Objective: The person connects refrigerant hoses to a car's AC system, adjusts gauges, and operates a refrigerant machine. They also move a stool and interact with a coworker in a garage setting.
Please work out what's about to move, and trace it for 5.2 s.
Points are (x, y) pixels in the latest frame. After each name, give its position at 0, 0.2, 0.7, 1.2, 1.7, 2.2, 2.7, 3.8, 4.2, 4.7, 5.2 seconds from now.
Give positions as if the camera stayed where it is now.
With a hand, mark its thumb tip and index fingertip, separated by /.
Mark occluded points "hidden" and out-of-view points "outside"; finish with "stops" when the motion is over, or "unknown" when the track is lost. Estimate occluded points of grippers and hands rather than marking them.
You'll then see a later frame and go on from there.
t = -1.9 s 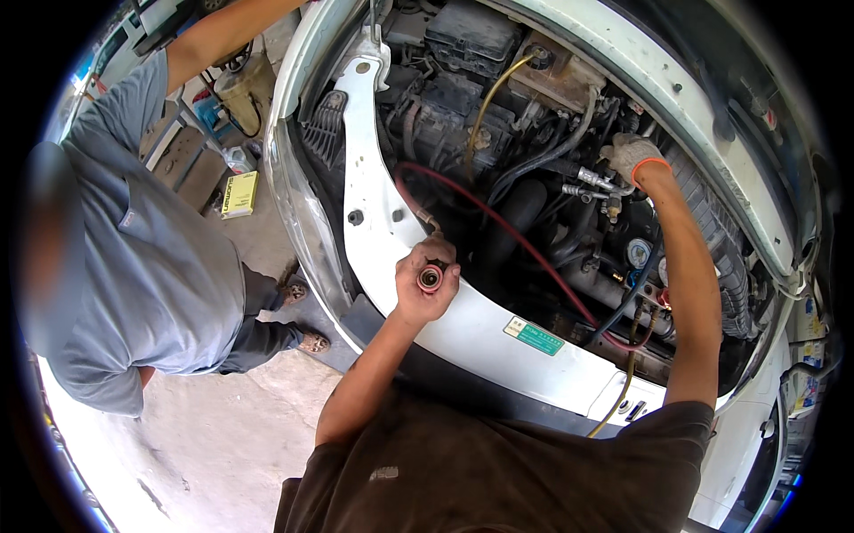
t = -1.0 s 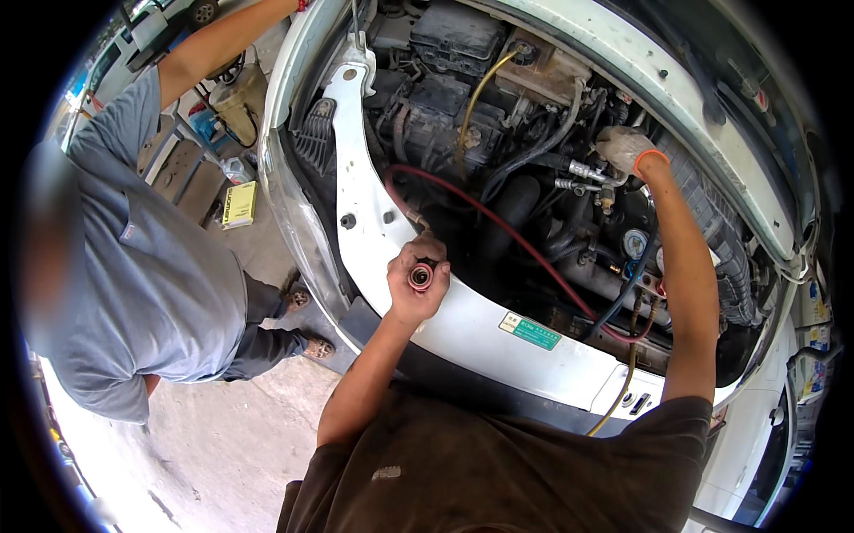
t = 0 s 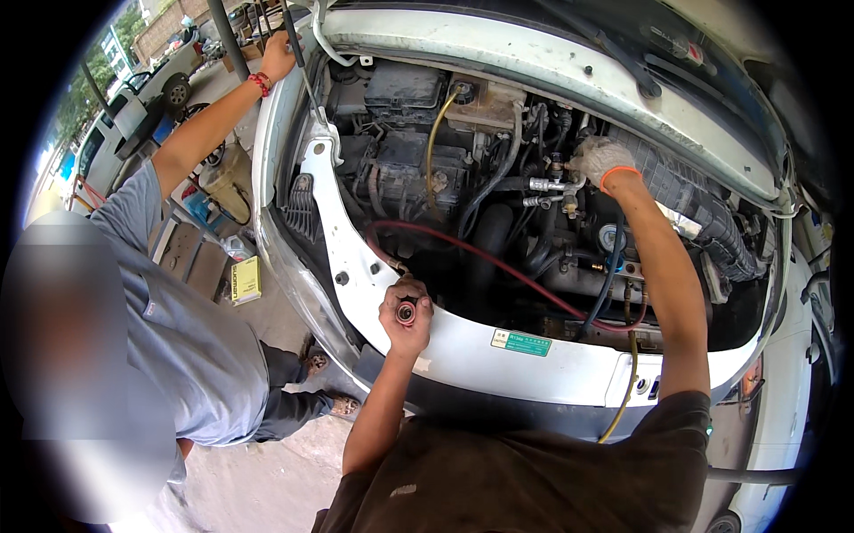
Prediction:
red refrigerant hose with quick coupler: (460, 244) (466, 246) (476, 248) (496, 270) (460, 280) (417, 248) (425, 224) (422, 251) (416, 246) (412, 255) (413, 253)
blue refrigerant hose with quick coupler: (617, 251) (617, 255) (619, 272) (614, 221) stops
left hand: (428, 296)/(417, 294) (426, 297)/(418, 296) (419, 291)/(411, 291) (565, 342)/(571, 308) (549, 319)/(562, 289) (511, 271)/(507, 256) (525, 225)/(524, 222) (537, 219)/(537, 221) (538, 222)/(537, 218) (567, 243)/(564, 215) (566, 237)/(568, 227)
right hand: (574, 164)/(587, 152) (577, 173)/(588, 166) (607, 197)/(615, 192) (564, 352)/(592, 314) (574, 324)/(585, 289) (550, 248)/(545, 254) (561, 214)/(553, 211) (563, 239)/(570, 217) (561, 238)/(566, 222) (572, 235)/(576, 216) (573, 234)/(579, 216)

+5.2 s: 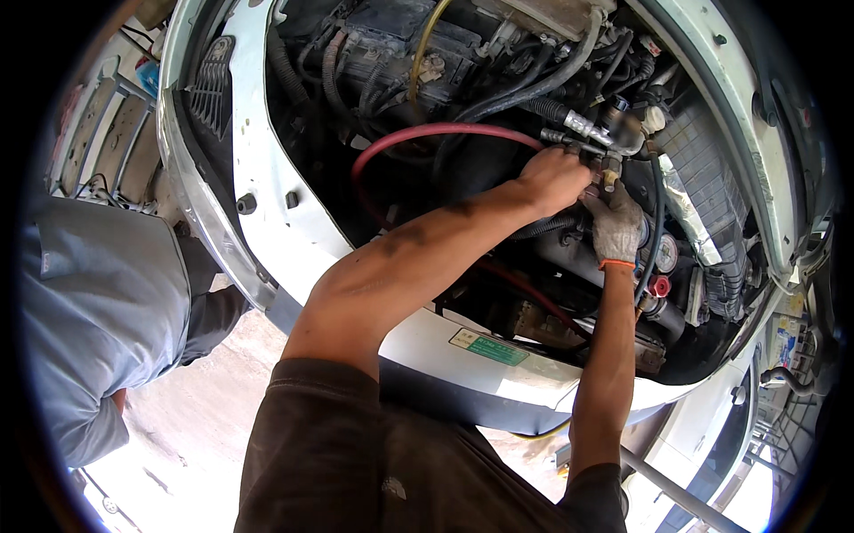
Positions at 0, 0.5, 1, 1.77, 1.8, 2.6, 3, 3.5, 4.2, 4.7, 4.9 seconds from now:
red refrigerant hose with quick coupler: (367, 155) (360, 145) (361, 154) (366, 174) (367, 172) (364, 155) (377, 124) (389, 112) (389, 105) (408, 107) (398, 108)
left hand: (576, 194)/(582, 181) (569, 190)/(580, 179) (580, 186)/(583, 174) (581, 201)/(588, 178) (581, 201)/(589, 178) (577, 183)/(584, 161) (547, 159)/(547, 156) (545, 164)/(545, 155) (546, 160)/(548, 150) (550, 165)/(554, 156) (544, 160)/(546, 150)
right hand: (587, 195)/(602, 176) (582, 200)/(594, 180) (588, 197)/(604, 177) (598, 204)/(600, 189) (599, 205)/(601, 190) (583, 201)/(595, 193) (578, 180)/(588, 186) (574, 176)/(578, 188) (575, 174)/(573, 192) (569, 181)/(582, 190) (585, 174)/(598, 176)

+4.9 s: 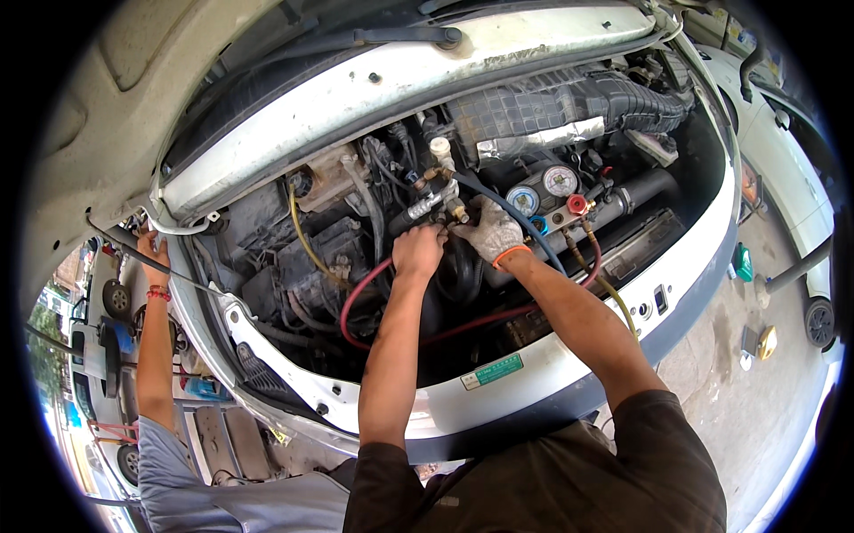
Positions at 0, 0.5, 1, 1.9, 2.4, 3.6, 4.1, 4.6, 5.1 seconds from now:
left hand: (443, 238)/(440, 230) (443, 239)/(439, 229) (441, 238)/(439, 230) (442, 238)/(438, 229) (442, 238)/(438, 230) (440, 237)/(437, 231) (443, 238)/(438, 231) (422, 191)/(397, 178) (432, 193)/(419, 189)

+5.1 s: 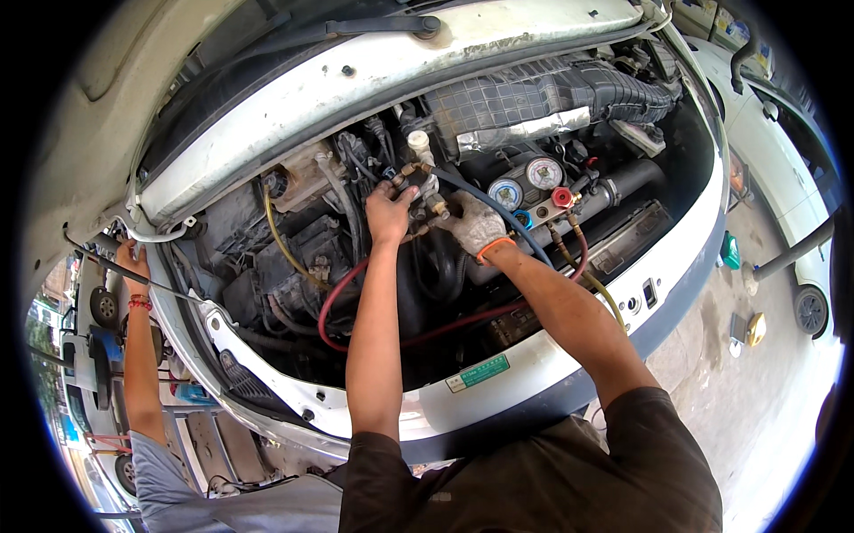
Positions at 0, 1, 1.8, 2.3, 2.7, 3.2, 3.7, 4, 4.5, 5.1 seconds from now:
left hand: (412, 188)/(399, 184) (409, 186)/(398, 182) (406, 156)/(408, 160) (413, 165)/(407, 156) (412, 168)/(405, 158) (413, 166)/(401, 163) stops
right hand: (437, 220)/(453, 200) (439, 221)/(453, 200) (438, 236)/(455, 211) (445, 236)/(460, 212) (440, 233)/(457, 213) (433, 224)/(462, 208) (436, 220)/(459, 213) stops

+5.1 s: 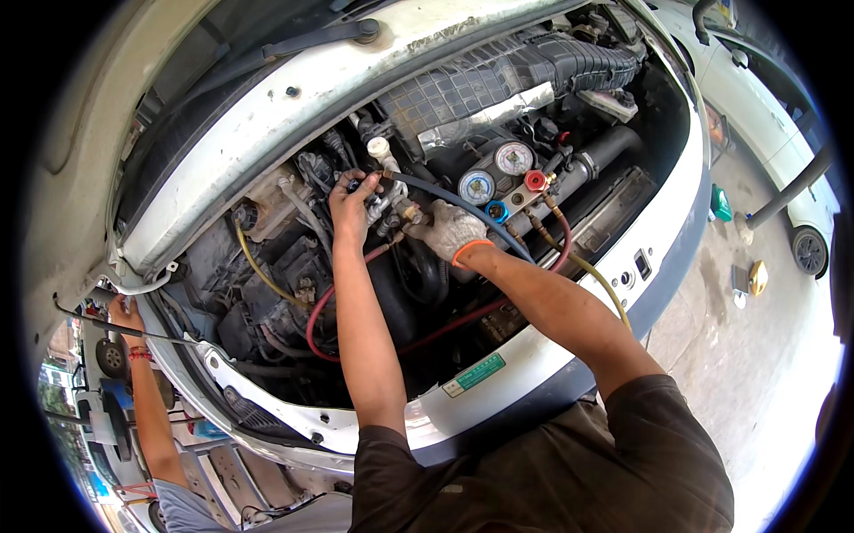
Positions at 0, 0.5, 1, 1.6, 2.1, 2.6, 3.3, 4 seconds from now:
red refrigerant hose with quick coupler: (312, 318) (313, 320) (306, 337) (306, 337) (306, 337) (312, 329) stops
blue refrigerant hose with quick coupler: (470, 209) (464, 203) (423, 172) (400, 185) (431, 172) (451, 170) (462, 187) (473, 206)
left hand: (374, 176)/(365, 175) (372, 176)/(366, 163) (375, 176)/(370, 181) (359, 181)/(361, 178) (353, 186)/(360, 183) (413, 236)/(401, 235) (400, 241)/(391, 241) (415, 233)/(407, 234)
right hand: (409, 231)/(434, 217) (418, 246)/(434, 216) (415, 199)/(415, 179) (409, 207)/(410, 180) (365, 189)/(382, 179) (375, 187)/(388, 169) (384, 185)/(386, 183) (529, 189)/(550, 173)

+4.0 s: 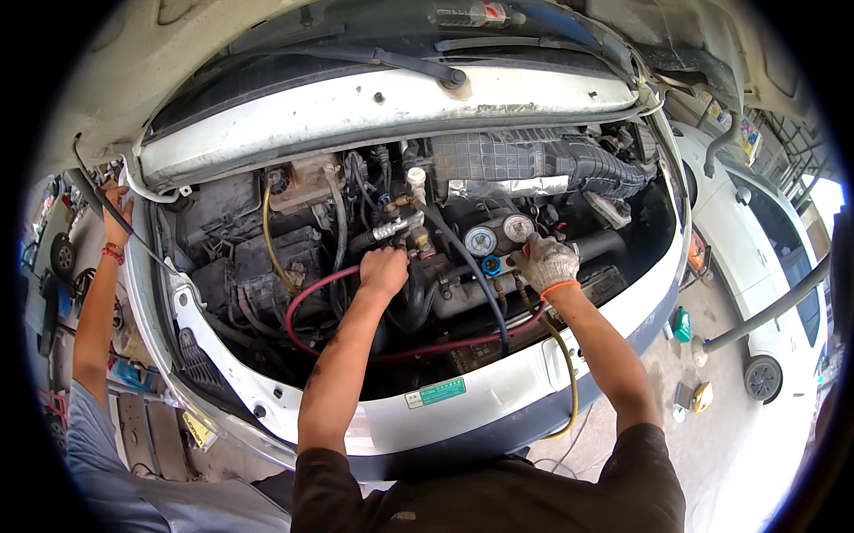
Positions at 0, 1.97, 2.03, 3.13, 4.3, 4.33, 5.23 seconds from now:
right hand: (517, 255)/(537, 248) (514, 248)/(528, 242) (514, 248)/(527, 243) (516, 258)/(530, 243) (532, 262)/(522, 249) stops

